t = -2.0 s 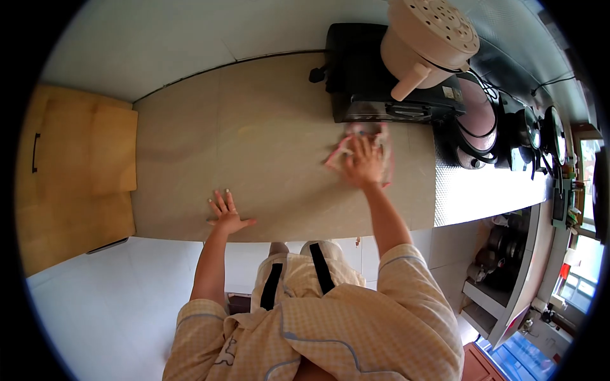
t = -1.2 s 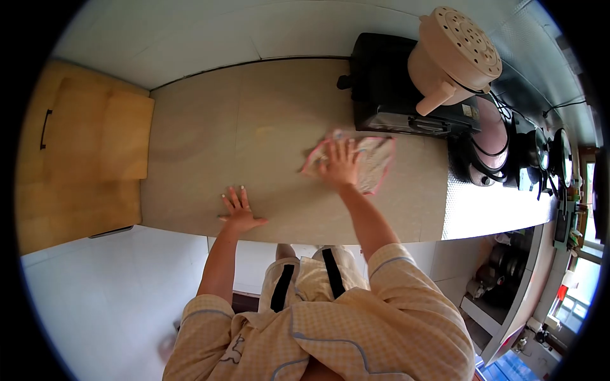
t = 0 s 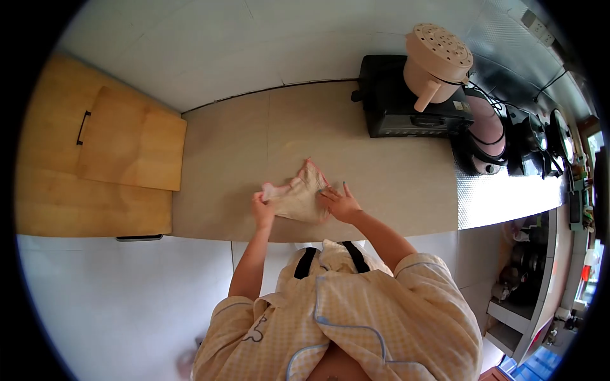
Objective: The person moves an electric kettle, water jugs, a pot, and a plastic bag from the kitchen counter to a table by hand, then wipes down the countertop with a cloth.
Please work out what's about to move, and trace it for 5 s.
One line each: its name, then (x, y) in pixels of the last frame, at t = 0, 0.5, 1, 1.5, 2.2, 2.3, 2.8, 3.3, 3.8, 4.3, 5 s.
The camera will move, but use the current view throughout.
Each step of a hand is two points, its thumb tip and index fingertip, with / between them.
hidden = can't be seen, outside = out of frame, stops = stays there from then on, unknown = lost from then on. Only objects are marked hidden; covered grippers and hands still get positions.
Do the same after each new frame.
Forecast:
beige cloth with pink trim: (299, 196) (300, 195) (325, 158) (308, 162) (285, 166) (279, 182) (280, 205) (276, 131) (296, 109) (306, 162) (355, 219)
left hand: (267, 200)/(264, 194) (319, 206)/(315, 187) (347, 169)/(346, 148) unknown
right hand: (332, 209)/(321, 195) (370, 193)/(383, 178) unknown

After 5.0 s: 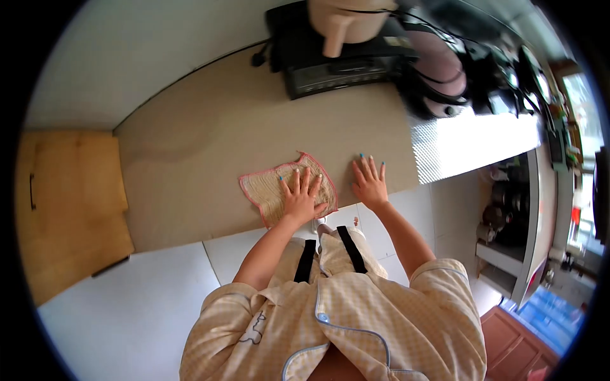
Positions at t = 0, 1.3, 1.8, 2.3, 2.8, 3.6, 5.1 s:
beige cloth with pink trim: (289, 190) (294, 186) (193, 233) (234, 214) (233, 210) (137, 239) (223, 211)
left hand: (326, 204)/(319, 177) (311, 208)/(314, 183) (207, 221)/(188, 221) (265, 197)/(239, 189) (255, 215)/(238, 195) (144, 233)/(132, 228) (247, 221)/(233, 202)
right hand: (355, 183)/(356, 162) (346, 194)/(346, 172) (313, 204)/(298, 171) (313, 211)/(297, 171) (308, 209)/(296, 170) unknown

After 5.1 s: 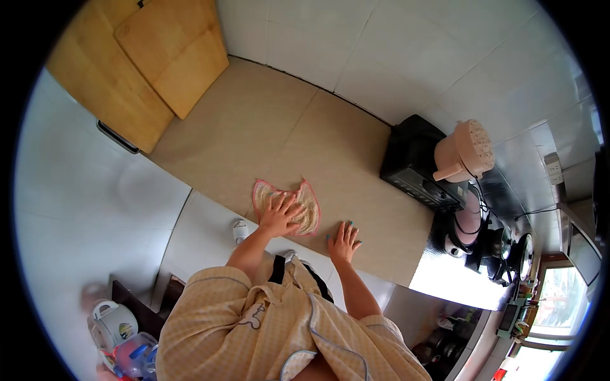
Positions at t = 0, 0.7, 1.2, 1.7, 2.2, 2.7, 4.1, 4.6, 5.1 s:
beige cloth with pink trim: (287, 206) (293, 141) (321, 104) (303, 125) (266, 185) (262, 186) (292, 120) (265, 172) (267, 189)
left hand: (298, 227)/(301, 206) (304, 154)/(305, 135) (330, 113)/(334, 99) (309, 139)/(312, 121) (273, 204)/(274, 182) (271, 201)/(271, 180) (300, 128)/(300, 113) (271, 189)/(271, 169) (271, 209)/(271, 190)
right hand: (329, 238)/(344, 223) (332, 191)/(349, 193) unknown

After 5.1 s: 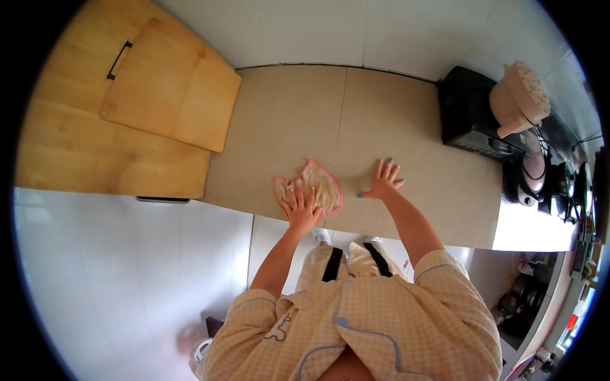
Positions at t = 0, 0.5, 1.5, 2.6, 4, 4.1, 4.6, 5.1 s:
beige cloth with pink trim: (309, 190) (304, 161) (322, 84) (300, 193) (301, 89) (301, 90) (287, 137) (288, 184)
left hand: (321, 209)/(313, 189) (321, 177)/(312, 152) (331, 94)/(327, 78) (314, 213)/(303, 194) (308, 100)/(305, 82) (307, 104)/(302, 86) (298, 167)/(292, 145) (300, 213)/(294, 192)
right hand: (360, 194)/(382, 160) (352, 194)/(380, 158) (351, 189)/(382, 157) (368, 197)/(378, 180) (362, 174)/(381, 166) stops

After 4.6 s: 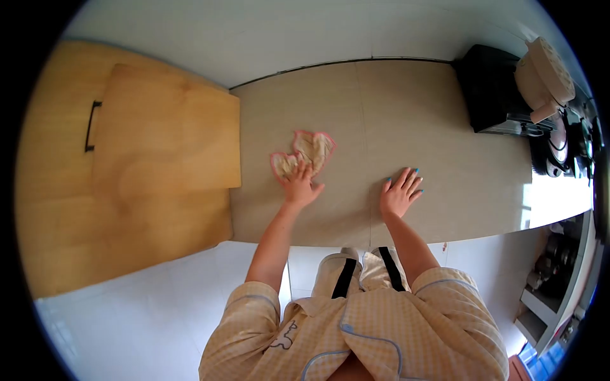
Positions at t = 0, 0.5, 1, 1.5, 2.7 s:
beige cloth with pink trim: (302, 156) (315, 206) (317, 199) (308, 141) (318, 177)
left hand: (321, 186)/(309, 163) (334, 234)/(323, 213) (326, 203)/(315, 180) (311, 138)/(305, 124) (333, 204)/(328, 185)

